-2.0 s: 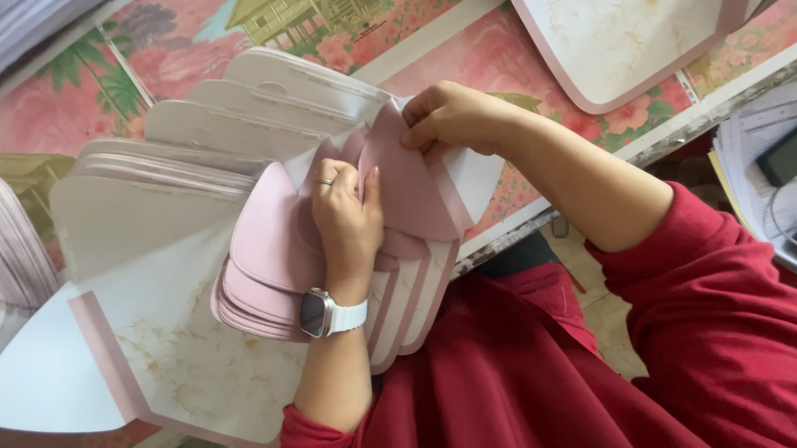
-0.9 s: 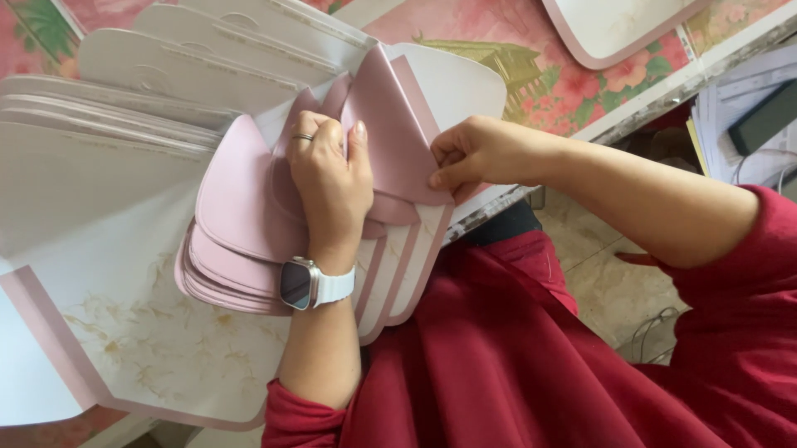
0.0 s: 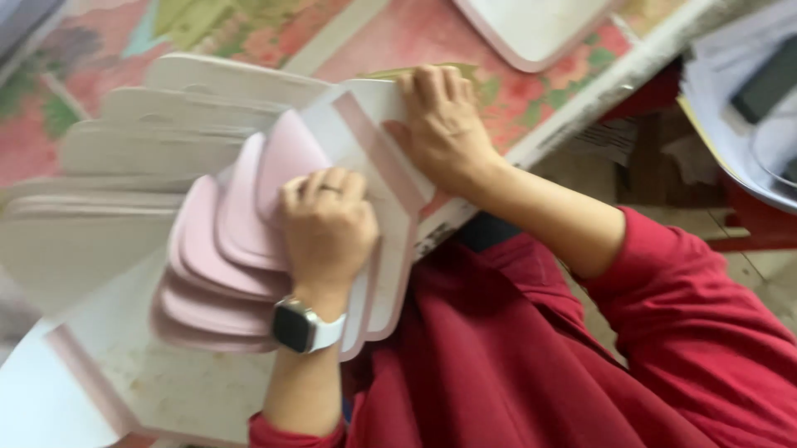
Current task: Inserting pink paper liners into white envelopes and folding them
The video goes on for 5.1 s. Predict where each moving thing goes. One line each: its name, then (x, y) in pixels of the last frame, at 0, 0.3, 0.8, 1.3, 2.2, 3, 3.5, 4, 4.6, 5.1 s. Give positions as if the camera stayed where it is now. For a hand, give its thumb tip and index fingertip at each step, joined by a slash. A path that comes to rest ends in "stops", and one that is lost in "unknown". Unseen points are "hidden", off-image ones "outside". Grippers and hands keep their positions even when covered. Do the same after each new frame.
white envelope with pink flap: (293, 162) (291, 172) (285, 167) (253, 186) (280, 180) hidden hidden hidden hidden hidden
white envelope with pink flap: (389, 118) (386, 132) (348, 144) (286, 147) (321, 148) (282, 175) (279, 176) (269, 148) (275, 150) (277, 150)
white envelope with pink flap: hidden hidden (418, 121) (418, 121) (386, 115) (394, 134) (325, 152) (340, 161) (351, 162) (352, 159)
left hand: (365, 200)/(367, 189) (391, 189)/(394, 156) (369, 197)/(377, 180) (338, 182)/(326, 196) (399, 185)/(401, 175) (383, 189)/(387, 160) (356, 193)/(358, 175) (311, 163)/(300, 188) stops
right hand: (388, 126)/(405, 86) (397, 111)/(390, 88) (339, 94)/(327, 54) (298, 150)/(290, 93) (387, 116)/(394, 75) (390, 89)/(392, 76) (304, 126)/(298, 76) (308, 55)/(309, 80) (340, 114)/(336, 117) (357, 146)/(357, 143)

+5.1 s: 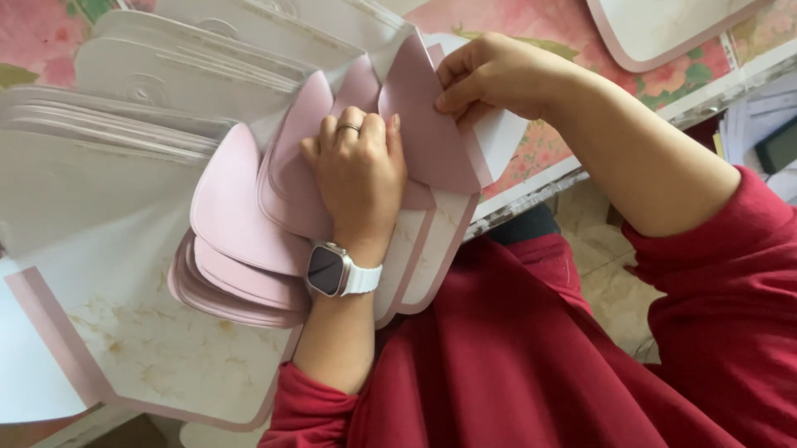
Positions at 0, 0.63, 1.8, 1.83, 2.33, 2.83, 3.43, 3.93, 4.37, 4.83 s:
white envelope with pink flap: (426, 122) (422, 118) (360, 120) (360, 119) (364, 102) (375, 79) (356, 71) (349, 81) (355, 84) hidden
white envelope with pink flap: (501, 137) (501, 137) (463, 110) (462, 110) (410, 96) (447, 110) (415, 99) (399, 108) (404, 117) (421, 149)
white envelope with pink flap: hidden hidden hidden hidden (496, 78) (496, 78) (496, 78) (496, 78) (496, 78) (489, 103)
left hand: (395, 121)/(380, 141) (392, 118)/(379, 139) (450, 164)/(472, 129) (448, 161)/(470, 129) (440, 156)/(450, 142) (413, 115)/(372, 124) (391, 116)/(378, 137) (390, 117)/(375, 137) (388, 118)/(376, 136) (403, 133)/(388, 99)
right hand: (441, 109)/(441, 106) (456, 163)/(453, 166) (493, 70)/(486, 42) (496, 60)/(493, 51) (467, 32)/outside (422, 33)/(393, 21) (420, 66)/(418, 66) (447, 140)/(449, 143) (450, 171)/(461, 180) (505, 84)/(517, 48)

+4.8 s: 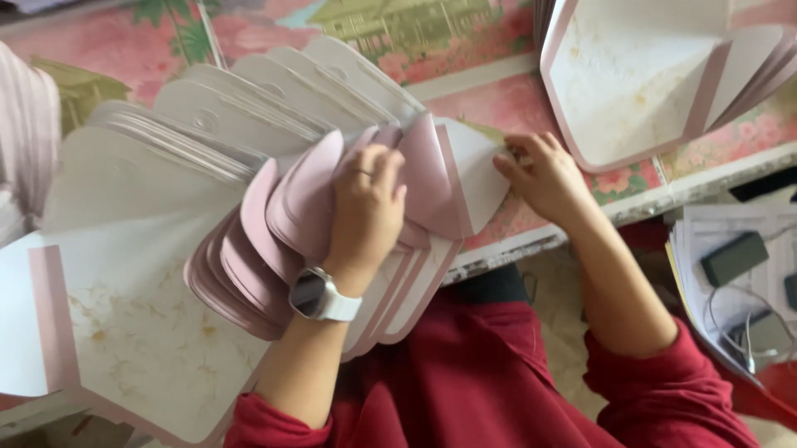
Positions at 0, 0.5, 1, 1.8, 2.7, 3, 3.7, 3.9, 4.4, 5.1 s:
white envelope with pink flap: (426, 180) (417, 164) (393, 158) (399, 130) (395, 135) (393, 135) (397, 133) (401, 128) hidden hidden
white envelope with pink flap: (478, 172) (498, 162) (495, 155) (429, 148) (438, 169) (434, 171) (433, 169) (439, 164) (431, 152) (404, 137)
white envelope with pink flap: hidden hidden hidden (488, 159) (488, 159) (488, 159) (488, 159) (492, 160) (503, 155) (463, 133)
left hand: (409, 184)/(402, 155) (468, 214)/(472, 209) (474, 209)/(480, 178) (431, 155)/(408, 167) (422, 168)/(407, 172) (423, 168)/(406, 171) (425, 168)/(405, 169) (429, 171)/(418, 151) (471, 228)/(466, 223) (458, 207)/(462, 196)
right hand: (492, 165)/(503, 142) (510, 145)/(516, 125) (505, 149)/(512, 123) (441, 129)/(433, 102) (455, 148)/(457, 151) (464, 173)/(463, 172) (468, 222)/(474, 221) (518, 148)/(527, 143) (513, 149)/(516, 130) (465, 113)/(468, 80)

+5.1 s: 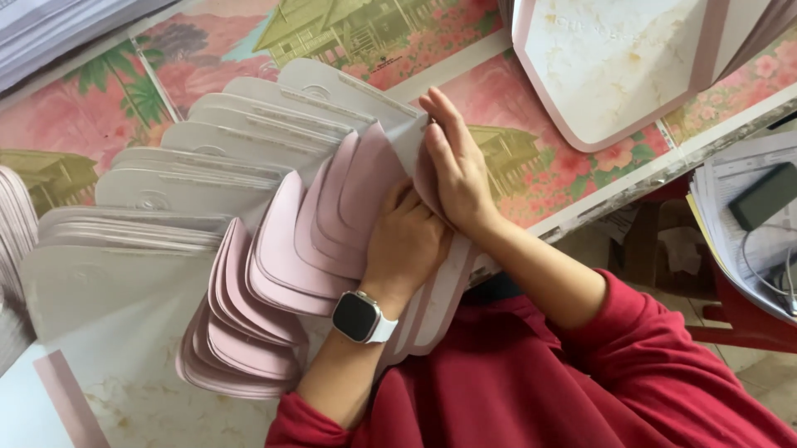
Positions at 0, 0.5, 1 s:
white envelope with pink flap: (371, 177) (371, 151) (366, 152)
white envelope with pink flap: (430, 168) (422, 182) (411, 177)
left hand: (449, 219)/(452, 206) (410, 179)/(380, 190) (395, 183)/(383, 189)
right hand: (435, 127)/(432, 88) (465, 71)/(420, 85) (418, 143)/(416, 145)

